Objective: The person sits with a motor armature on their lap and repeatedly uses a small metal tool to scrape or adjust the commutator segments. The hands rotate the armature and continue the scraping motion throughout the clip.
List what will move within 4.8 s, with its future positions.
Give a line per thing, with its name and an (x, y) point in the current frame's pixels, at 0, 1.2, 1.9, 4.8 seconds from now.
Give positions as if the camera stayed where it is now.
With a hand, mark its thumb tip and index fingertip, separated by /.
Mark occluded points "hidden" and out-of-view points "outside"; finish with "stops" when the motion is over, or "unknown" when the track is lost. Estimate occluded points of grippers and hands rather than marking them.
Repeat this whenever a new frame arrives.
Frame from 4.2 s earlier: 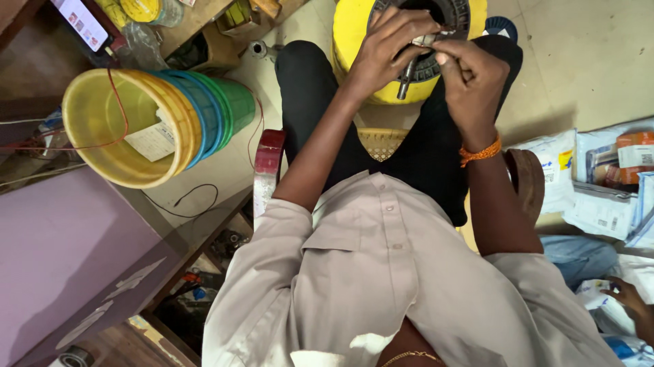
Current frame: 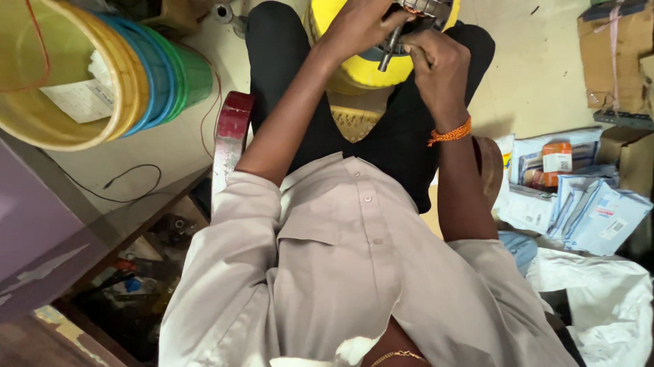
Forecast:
small thin metal tool: (403, 47) hidden (443, 7) (406, 54)
left hand: (409, 21)/(415, 8) (405, 12)/(397, 20) (408, 21)/outside unknown
right hand: (409, 47)/(409, 43) outside (465, 13)/(458, 12) (411, 53)/(415, 51)

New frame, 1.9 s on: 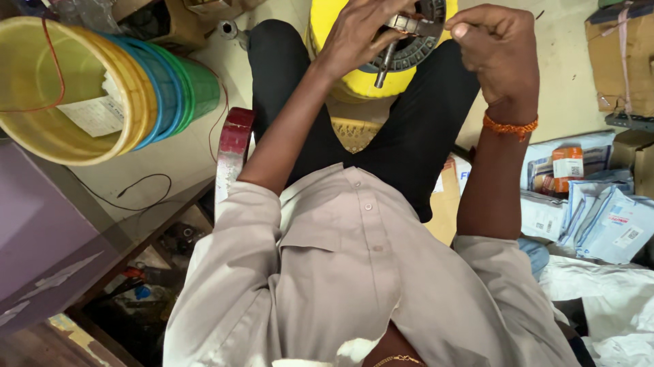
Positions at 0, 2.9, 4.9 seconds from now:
small thin metal tool: (435, 23) (402, 67) (426, 29)
right hand: (458, 30)/(451, 28) (408, 67)/(412, 65) (435, 36)/(436, 36)

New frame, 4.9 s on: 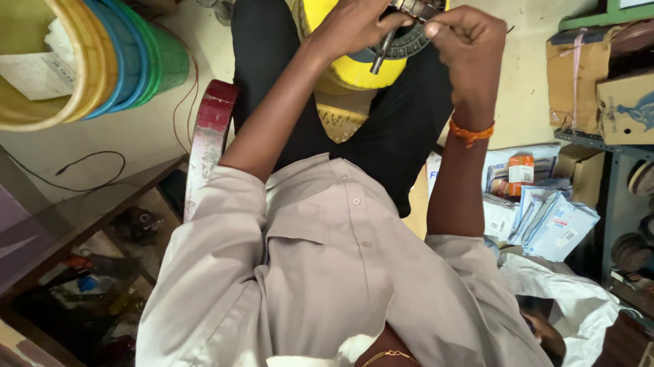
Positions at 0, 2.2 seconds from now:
right hand: (431, 29)/(432, 29) (438, 18)/(442, 26)

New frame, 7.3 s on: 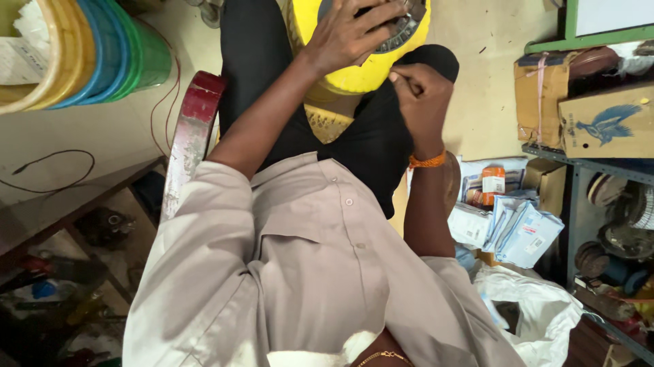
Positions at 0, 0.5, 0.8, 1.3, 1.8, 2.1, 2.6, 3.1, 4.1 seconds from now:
metal motor armature with shaft: (393, 14) (387, 5) (399, 4) (397, 1) outside (392, 12) outside outside (393, 0)
small thin metal tool: hidden hidden hidden hidden (392, 36) (379, 70) hidden hidden (389, 48)
left hand: (377, 37)/(385, 31) (382, 12)/(378, 15) (386, 4)/(383, 6) (398, 12)/outside (395, 12)/outside (379, 30)/(390, 25) (382, 22)/(375, 21) (380, 3)/(369, 3) (383, 26)/(402, 11)

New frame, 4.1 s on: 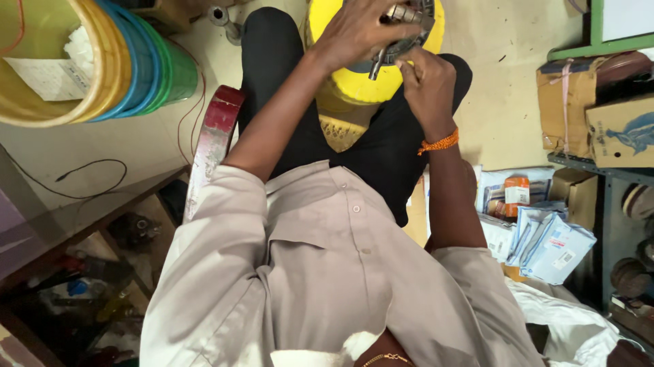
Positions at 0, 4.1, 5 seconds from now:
left hand: (392, 40)/(410, 26) (398, 30)/(416, 9) (390, 25)/(390, 25)
right hand: (399, 61)/(401, 60) (407, 51)/(408, 49) unknown

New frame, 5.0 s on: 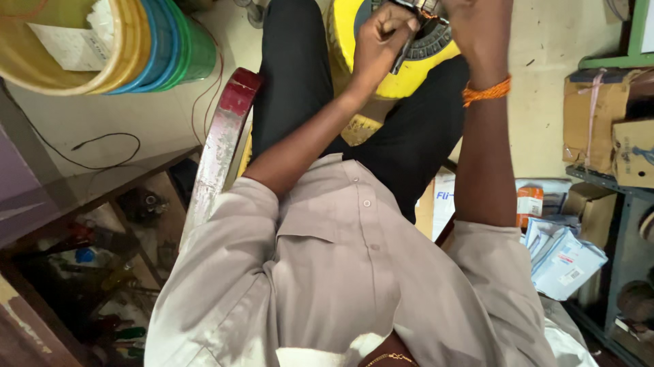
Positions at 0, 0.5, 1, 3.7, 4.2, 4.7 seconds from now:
metal motor armature with shaft: (422, 9) (440, 6) hidden hidden hidden (428, 5)
left hand: (418, 17)/(418, 18) (430, 18)/outside unknown

